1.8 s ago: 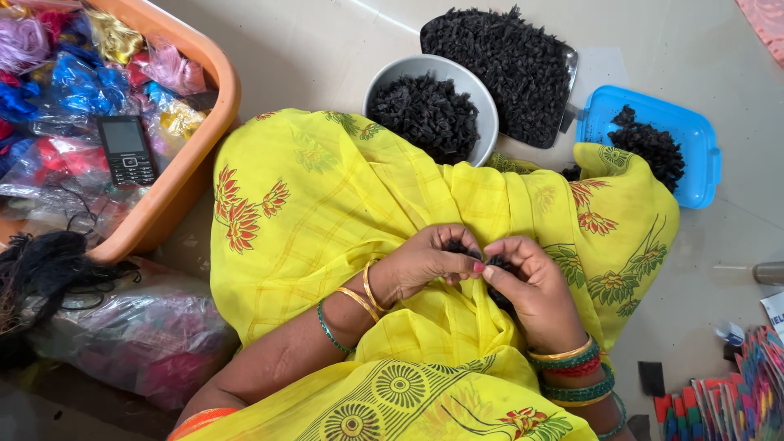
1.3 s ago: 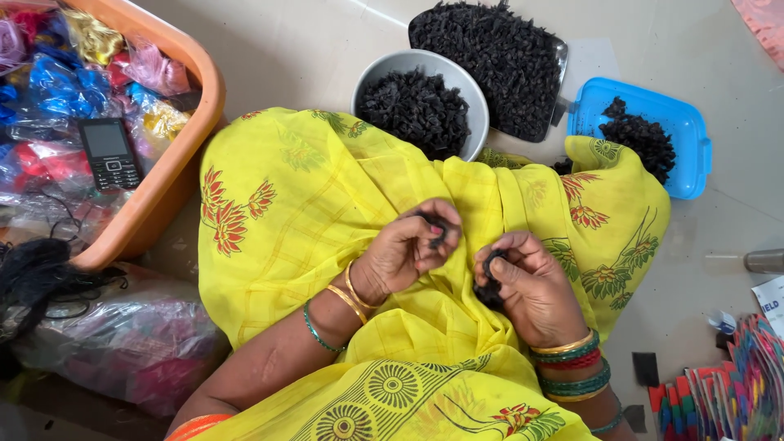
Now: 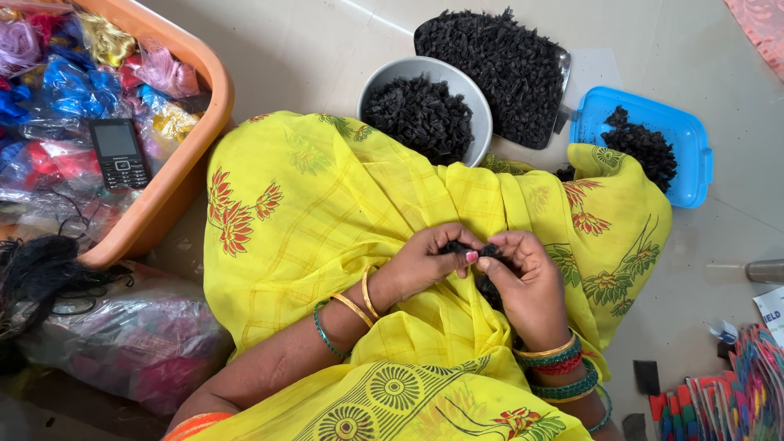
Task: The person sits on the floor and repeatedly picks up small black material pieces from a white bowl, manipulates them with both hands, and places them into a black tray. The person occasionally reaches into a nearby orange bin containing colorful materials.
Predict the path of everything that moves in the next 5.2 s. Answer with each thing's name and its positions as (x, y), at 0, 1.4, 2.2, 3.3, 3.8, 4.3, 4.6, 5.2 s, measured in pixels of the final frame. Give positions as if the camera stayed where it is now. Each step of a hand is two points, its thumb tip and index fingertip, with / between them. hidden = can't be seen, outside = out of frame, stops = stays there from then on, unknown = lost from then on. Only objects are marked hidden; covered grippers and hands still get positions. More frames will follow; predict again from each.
string of black thread tufts: (489, 274) (488, 284) (497, 308) (485, 285) (491, 303) (487, 285) (486, 282) (488, 292)
handful of loose black tufts: (452, 247) (459, 254) (463, 263) (453, 244) (438, 235) (453, 246) (450, 242) (448, 240)
left hand: (474, 261)/(480, 253) (484, 280)/(476, 260) (468, 279)/(472, 275) (472, 260)/(468, 253) (445, 256)/(439, 247) (476, 262)/(483, 243) (476, 260)/(476, 248) (472, 253)/(470, 246)
right hand: (485, 261)/(491, 242) (484, 264)/(488, 254) (501, 286)/(499, 278) (481, 272)/(483, 260) (510, 261)/(500, 265) (490, 259)/(496, 246) (491, 261)/(496, 249) (488, 274)/(492, 264)

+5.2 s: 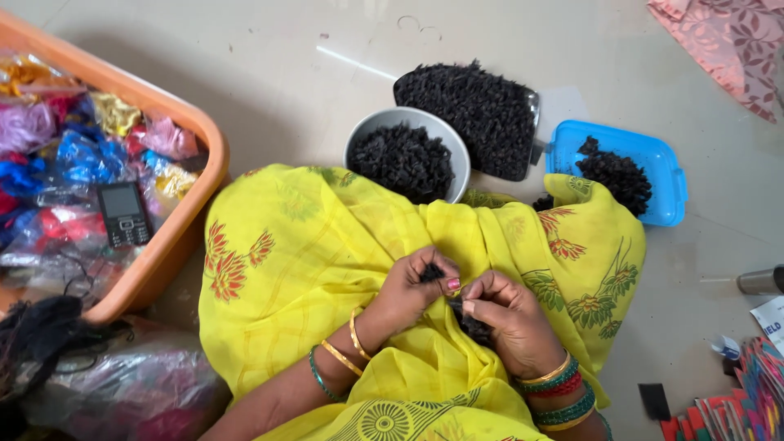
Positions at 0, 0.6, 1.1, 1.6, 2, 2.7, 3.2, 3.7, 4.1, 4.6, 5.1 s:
string of black thread tufts: (473, 322) (481, 322) (485, 299) (476, 299) (476, 297) (487, 303) (491, 311) (481, 313) (484, 309) (496, 313) (487, 307)
handful of loose black tufts: (431, 273) (417, 112) hidden hidden hidden hidden hidden hidden hidden hidden hidden
left hand: (456, 284)/(452, 278) (438, 118)/(428, 112) (480, 245)/(489, 228) (476, 270)/(483, 262) (475, 265)/(477, 258) (467, 252)/(471, 248) (422, 223)/(427, 218) (473, 281)/(471, 272) (472, 263)/(467, 258) (444, 239)/(451, 236) (474, 276)/(474, 271)
right hand: (472, 304)/(474, 294) (482, 309)/(476, 300) (500, 283)/(505, 269) (486, 283)/(486, 263) (489, 279)/(487, 264) (499, 271)/(490, 267) (518, 286)/(511, 272) (486, 282)/(483, 274) (489, 279)/(487, 276) (503, 285)/(503, 280) (489, 282)/(491, 271)

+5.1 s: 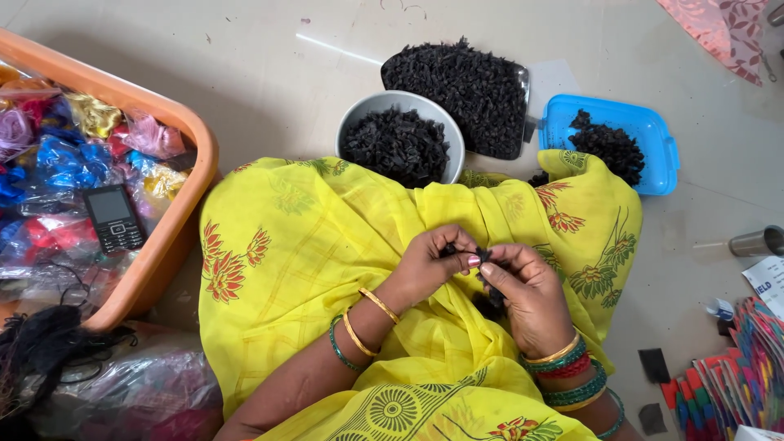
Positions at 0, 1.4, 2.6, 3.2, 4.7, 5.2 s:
string of black thread tufts: (490, 292) (493, 302) (501, 276) (500, 329) (514, 301) (519, 320)
left hand: (475, 261)/(475, 256) (476, 257)/(472, 255) (478, 263)/(477, 266) (391, 159)/(390, 171) (487, 256)/(492, 257) (445, 219)/(446, 221)
right hand: (490, 266)/(491, 255) (488, 274)/(490, 270) (482, 273)/(492, 266) (485, 315)/(493, 311) (503, 279)/(507, 274) (511, 307)/(521, 301)

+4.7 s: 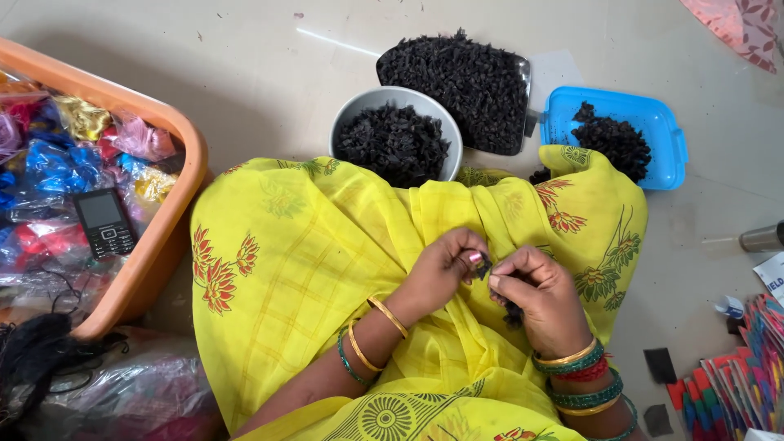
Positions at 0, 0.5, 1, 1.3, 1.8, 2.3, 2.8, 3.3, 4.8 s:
string of black thread tufts: (507, 304) (511, 324) (502, 306) (498, 310) (496, 310) (501, 295) (515, 289) (517, 298) (509, 290)
left hand: (479, 257)/(484, 258) (436, 219)/(437, 221) (483, 277)/(492, 270) (484, 272)/(482, 273) (452, 238)/(454, 237) (472, 254)/(469, 262) (487, 277)/(487, 273) (455, 242)/(453, 240) (453, 258)/(458, 253)
right hand: (496, 281)/(500, 276) (503, 311)/(513, 305) (499, 288)/(501, 282) (493, 291)/(491, 284) (485, 307)/(485, 294) (491, 292)/(490, 277) (495, 284)/(499, 275) (494, 300)/(499, 291) (504, 280)/(499, 270)

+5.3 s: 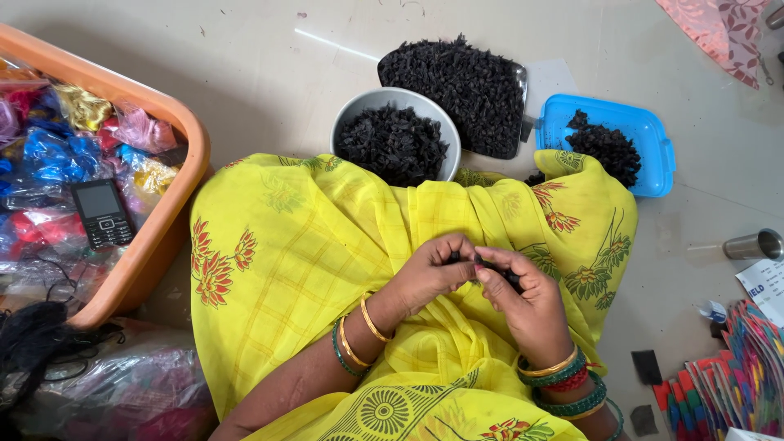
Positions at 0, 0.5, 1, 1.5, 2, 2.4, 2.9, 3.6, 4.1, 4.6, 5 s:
string of black thread tufts: (502, 276) (513, 302) (516, 294) (518, 286) (516, 267) (509, 268) (500, 288) (509, 278) (506, 293) (510, 288) (498, 277)
left hand: (475, 268)/(471, 266) (488, 278)/(485, 287) (468, 242)/(476, 263) (417, 96)/(410, 90) (506, 277)/(506, 256) (491, 266)/(490, 259) (448, 227)/(451, 231) (494, 280)/(496, 270) (455, 237)/(462, 245) (481, 275)/(488, 261) (488, 270)/(490, 265)
right hand: (482, 277)/(480, 253) (505, 284)/(500, 280) (499, 280)/(488, 255) (516, 290)/(510, 271) (511, 271)/(512, 257) (506, 270)/(505, 258) (505, 282)/(508, 273) (504, 279)/(506, 267) (499, 288)/(505, 283) (512, 278)/(510, 268) (504, 279)/(506, 269)

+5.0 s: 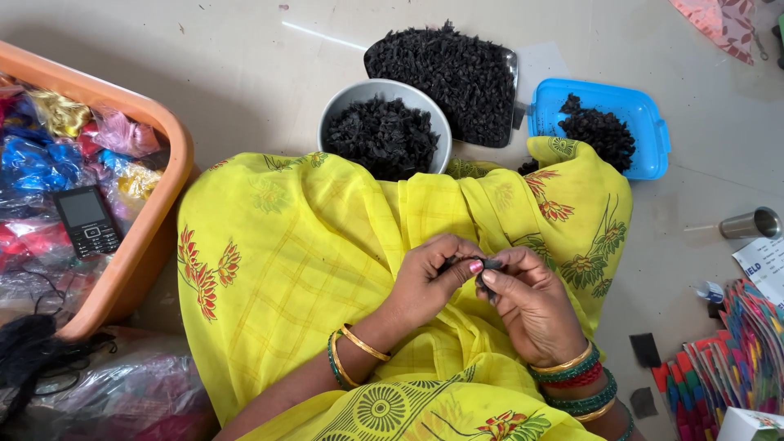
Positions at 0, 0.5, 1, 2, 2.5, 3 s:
string of black thread tufts: (489, 273) (494, 325) (482, 257) (485, 269) (460, 282) (477, 267)
left hand: (478, 267)/(480, 262) (398, 203)/(399, 205) (464, 252)/(469, 251) (435, 233)/(445, 256) (450, 236)/(471, 265) (467, 263)/(469, 258)
right hand: (495, 275)/(497, 264) (492, 300)/(491, 291) (476, 266)/(468, 269) (483, 279)/(476, 254) (474, 282)/(474, 263) (486, 265)/(485, 256)

